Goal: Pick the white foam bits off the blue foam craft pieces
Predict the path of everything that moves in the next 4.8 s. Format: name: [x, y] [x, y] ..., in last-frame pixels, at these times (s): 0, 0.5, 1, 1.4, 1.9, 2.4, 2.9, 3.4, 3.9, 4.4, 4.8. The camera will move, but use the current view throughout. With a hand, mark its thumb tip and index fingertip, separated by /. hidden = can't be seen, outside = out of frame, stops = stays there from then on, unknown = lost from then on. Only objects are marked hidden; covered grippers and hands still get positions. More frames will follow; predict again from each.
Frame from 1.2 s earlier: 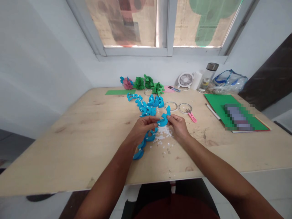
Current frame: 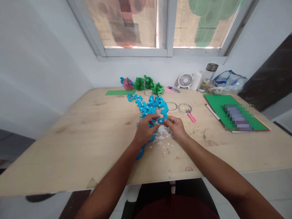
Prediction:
left hand: [160, 124]/[160, 118] [160, 122]/[162, 123] [161, 123]/[162, 125] [160, 124]/[161, 123] [160, 122]/[160, 125] [160, 127]/[160, 129] [159, 122]/[159, 118] [160, 121]/[157, 122] [159, 120]/[158, 119] [162, 125]/[161, 120] [161, 124]/[160, 119]

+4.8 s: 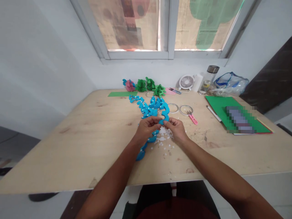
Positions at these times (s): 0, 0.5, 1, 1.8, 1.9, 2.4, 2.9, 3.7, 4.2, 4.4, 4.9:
blue wavy foam piece: [165, 114] [164, 114] [163, 116] [165, 116] [165, 115] [165, 115] [165, 114] [166, 115] [165, 116] [164, 116] [165, 124]
blue wavy foam piece: [143, 150] [143, 150] [143, 150] [143, 150] [143, 150] [143, 150] [143, 150] [143, 150] [148, 154] stops
left hand: [162, 126]/[161, 120] [161, 121]/[160, 123] [159, 123]/[158, 126] [161, 125]/[161, 119] [161, 126]/[161, 120] [163, 128]/[161, 122] [162, 127]/[161, 121] [142, 153]/[141, 150] [147, 151]/[148, 147] [148, 151]/[151, 145] [149, 151]/[151, 144]
right hand: [163, 122]/[166, 127] [162, 123]/[165, 128] [163, 123]/[165, 129] [164, 121]/[166, 127] [164, 121]/[165, 127] [164, 122]/[166, 127] [165, 121]/[165, 126] [165, 121]/[167, 126] [164, 122]/[166, 127] [163, 123]/[165, 128] [153, 138]/[159, 141]

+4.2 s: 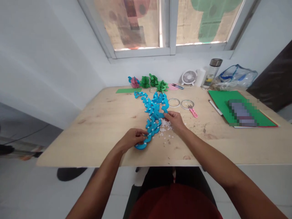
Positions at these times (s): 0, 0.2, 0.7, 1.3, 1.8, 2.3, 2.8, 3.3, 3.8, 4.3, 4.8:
blue wavy foam piece: [165, 108] [163, 109] [164, 116] [164, 116] [164, 116] [164, 116] hidden hidden hidden hidden hidden
blue wavy foam piece: [147, 140] [148, 139] [149, 139] [145, 140] [140, 141] [140, 137] [155, 113] [158, 113] stops
left hand: [148, 138]/[149, 136] [149, 138]/[151, 134] [149, 139]/[152, 134] [145, 141]/[148, 138] [139, 140]/[142, 138] [140, 137]/[142, 132] [149, 117]/[148, 113] [156, 111]/[155, 110] [157, 111]/[156, 113] stops
right hand: [163, 113]/[165, 119] [162, 114]/[165, 120] [153, 127]/[159, 131] [153, 129]/[157, 132] [153, 130]/[156, 133] [155, 123]/[160, 127] [161, 115]/[162, 119] [162, 114]/[164, 119] [161, 116]/[164, 121] stops

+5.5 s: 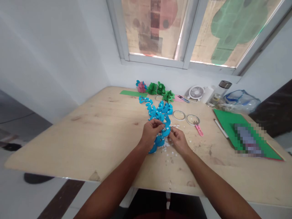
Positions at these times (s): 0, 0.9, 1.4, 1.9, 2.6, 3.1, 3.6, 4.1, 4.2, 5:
left hand: [165, 126]/[163, 126] [167, 127]/[166, 123] [168, 128]/[168, 124] [169, 128]/[168, 124] [168, 129]/[169, 125] [168, 129]/[169, 126] [168, 129]/[168, 125] [168, 129]/[168, 125] [169, 129]/[169, 125] [169, 127]/[166, 123]
right hand: [167, 131]/[168, 137] [171, 127]/[169, 133] [172, 127]/[171, 134] [172, 127]/[172, 134] [172, 127]/[169, 127] [172, 128]/[170, 129] [172, 127]/[169, 127] [172, 128]/[169, 128] [172, 128]/[169, 129] [170, 130]/[167, 132]

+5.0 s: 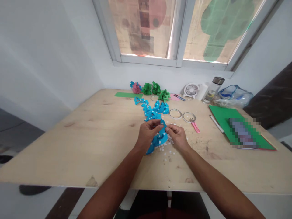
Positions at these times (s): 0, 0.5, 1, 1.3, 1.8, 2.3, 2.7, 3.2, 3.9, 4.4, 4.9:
blue wavy foam piece: [162, 131] [161, 132] [161, 132] [161, 132] [159, 133] [164, 131] [165, 130] [163, 128] [168, 122] stops
left hand: [164, 126]/[162, 122] [162, 126]/[161, 124] [163, 126]/[161, 124] [162, 126]/[161, 125] [158, 124]/[158, 127] [164, 126]/[163, 126] [166, 129]/[164, 132] [163, 126]/[161, 129] [168, 131]/[165, 129] [168, 133]/[167, 127] [168, 132]/[166, 126]
right hand: [165, 129]/[163, 131] [164, 130]/[162, 131] [164, 130]/[162, 131] [164, 130]/[162, 131] [162, 133]/[159, 133] [167, 128]/[165, 129] [167, 127]/[165, 128] [163, 130]/[163, 133] [168, 126]/[168, 128] stops

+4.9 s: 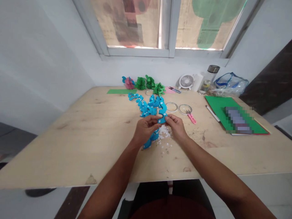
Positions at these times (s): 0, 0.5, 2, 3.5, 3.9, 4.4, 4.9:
blue wavy foam piece: [163, 113] [163, 113] [160, 118] [159, 119] [159, 119] [160, 117] [162, 116]
left hand: [163, 125]/[161, 120] [162, 123]/[160, 118] [160, 122]/[161, 122] [159, 123]/[159, 122] [157, 121]/[159, 123] [156, 120]/[156, 121] [156, 125]/[158, 126]
right hand: [165, 118]/[163, 120] [163, 119]/[164, 124] [161, 122]/[161, 125] [162, 125]/[159, 126] [161, 126]/[159, 126] [162, 122]/[160, 124] [163, 121]/[162, 122]

